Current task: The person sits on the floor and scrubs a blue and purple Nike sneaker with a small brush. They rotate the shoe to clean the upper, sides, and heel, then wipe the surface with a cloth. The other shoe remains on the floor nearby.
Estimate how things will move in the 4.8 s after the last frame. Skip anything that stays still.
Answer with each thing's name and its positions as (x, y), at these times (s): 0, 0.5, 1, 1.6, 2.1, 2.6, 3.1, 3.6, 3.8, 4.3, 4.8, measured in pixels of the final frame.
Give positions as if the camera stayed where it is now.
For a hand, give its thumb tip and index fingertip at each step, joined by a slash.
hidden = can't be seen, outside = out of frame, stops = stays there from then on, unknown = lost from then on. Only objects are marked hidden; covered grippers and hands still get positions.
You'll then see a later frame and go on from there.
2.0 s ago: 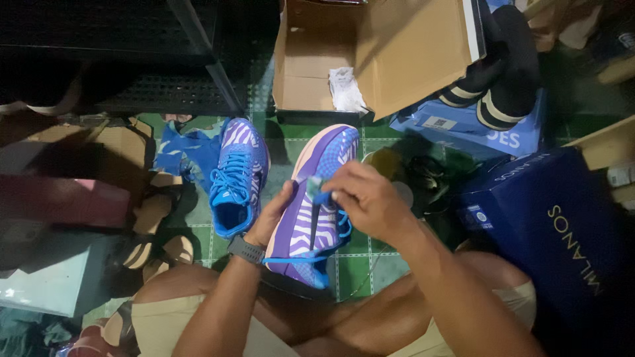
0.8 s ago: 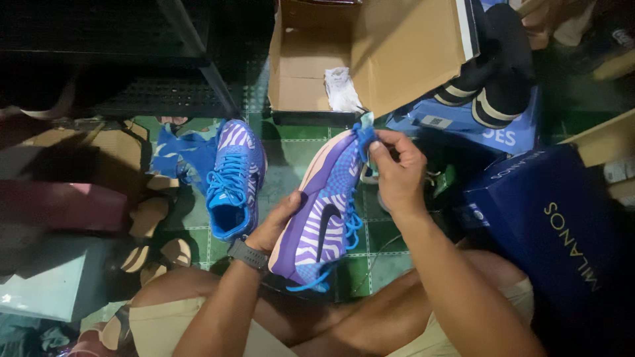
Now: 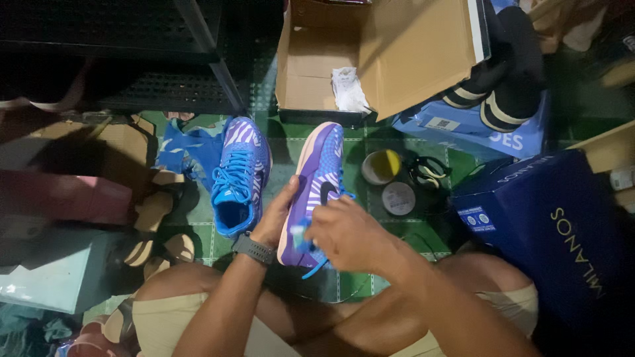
blue and purple Nike sneaker: (314, 195) (319, 195) (326, 212) (325, 212) (327, 204) (329, 199) (327, 201) (322, 197) (320, 196) (316, 193) (313, 192)
small blue cleaning cloth: (302, 237) (369, 157) (358, 146) (333, 161) (302, 211) (321, 188) (340, 165) (299, 220) (296, 230) (319, 189) (300, 231)
left hand: (294, 177)/(323, 186) (292, 182)/(322, 186) (318, 211)/(325, 173) (292, 179)/(330, 173) (289, 176)/(330, 183) (297, 180)/(334, 187) (303, 181)/(337, 188) (300, 180)/(330, 186) (297, 177)/(327, 184) (292, 175)/(325, 183) (288, 173)/(322, 181)
right hand: (318, 241)/(310, 240) (380, 152)/(375, 145) (359, 159)/(359, 142) (343, 178)/(334, 165) (317, 229)/(306, 218) (312, 284)/(299, 277) (352, 175)/(346, 162) (316, 235)/(306, 232) (314, 245)/(305, 243) (339, 201)/(330, 190) (314, 238)/(304, 234)

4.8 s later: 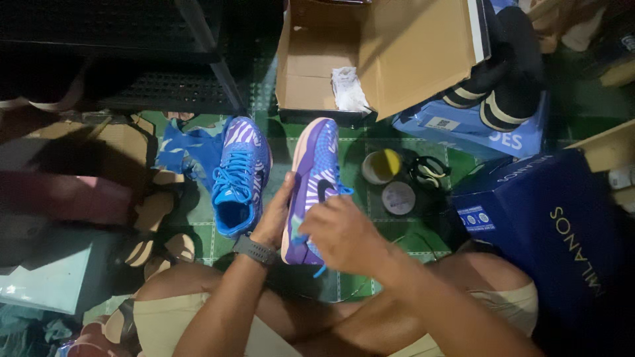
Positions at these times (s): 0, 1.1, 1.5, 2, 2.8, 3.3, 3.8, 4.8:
blue and purple Nike sneaker: (313, 191) (312, 191) (309, 188) (313, 191) (319, 193) (309, 187) (312, 187) (335, 221)
small blue cleaning cloth: (300, 230) (305, 223) (298, 233) (314, 193) (349, 162) (303, 222) (295, 251) (368, 147)
left hand: (288, 173)/(322, 180) (284, 173)/(320, 180) (279, 172)/(315, 176) (285, 174)/(319, 176) (291, 174)/(325, 181) (273, 171)/(311, 170) (274, 170)/(314, 174) (307, 187)/(344, 199)
right hand: (314, 237)/(304, 233) (320, 234)/(311, 228) (318, 239)/(309, 234) (326, 208)/(319, 201) (355, 171)/(357, 158) (322, 232)/(312, 228) (316, 260)/(306, 257) (382, 151)/(383, 142)

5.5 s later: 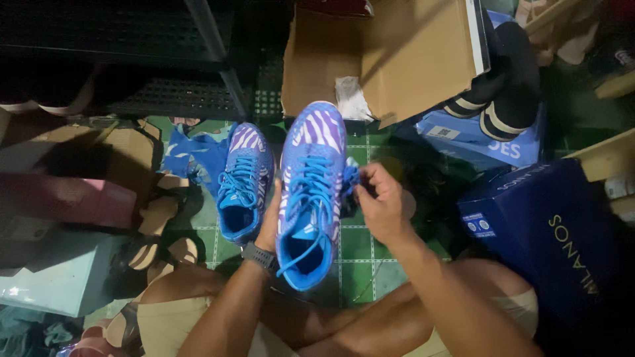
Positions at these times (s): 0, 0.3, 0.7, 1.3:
blue and purple Nike sneaker: (311, 193) (303, 183) (313, 175) (317, 175)
small blue cleaning cloth: (351, 178) (339, 191) (350, 177) (342, 177)
left hand: (276, 179)/(319, 185) (270, 177)/(300, 176) (281, 176)/(281, 157) (310, 199)/(311, 169)
right hand: (353, 185)/(352, 179) (342, 201)/(340, 195) (353, 189)/(352, 183) (346, 187)/(347, 181)

